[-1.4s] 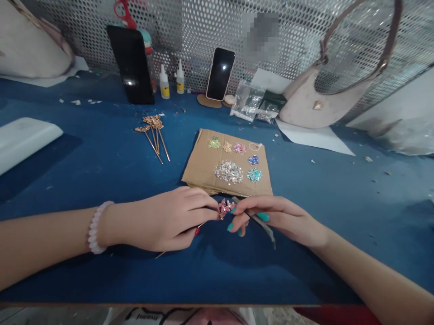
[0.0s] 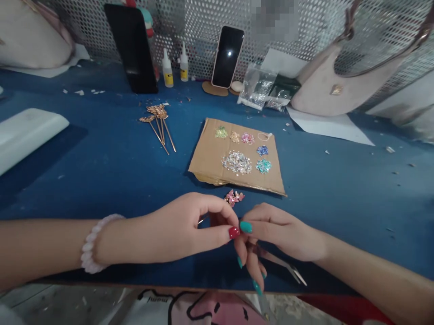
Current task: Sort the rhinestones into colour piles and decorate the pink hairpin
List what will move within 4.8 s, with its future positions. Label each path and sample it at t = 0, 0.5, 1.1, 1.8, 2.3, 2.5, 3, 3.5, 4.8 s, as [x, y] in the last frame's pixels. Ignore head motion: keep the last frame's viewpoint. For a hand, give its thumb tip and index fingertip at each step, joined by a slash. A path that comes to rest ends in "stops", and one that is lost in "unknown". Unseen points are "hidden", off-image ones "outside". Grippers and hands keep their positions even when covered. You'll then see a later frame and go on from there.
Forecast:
metal tweezers: [278, 261] [271, 264] [262, 264] [259, 267] [259, 266] [260, 266] [259, 265] [259, 265] [255, 269]
left hand: [234, 231]/[237, 238] [231, 231]/[231, 237] [230, 231]/[230, 240] [228, 234]/[230, 246] [231, 233]/[232, 244] [232, 232]/[233, 243] [232, 232]/[234, 242] [228, 236]/[233, 244] [232, 236]/[229, 245]
right hand: [238, 223]/[250, 261] [231, 225]/[238, 261] [229, 226]/[234, 261] [227, 230]/[232, 263] [228, 229]/[232, 262] [230, 228]/[233, 262] [230, 229]/[232, 262] [229, 227]/[232, 262] [225, 229]/[235, 265]

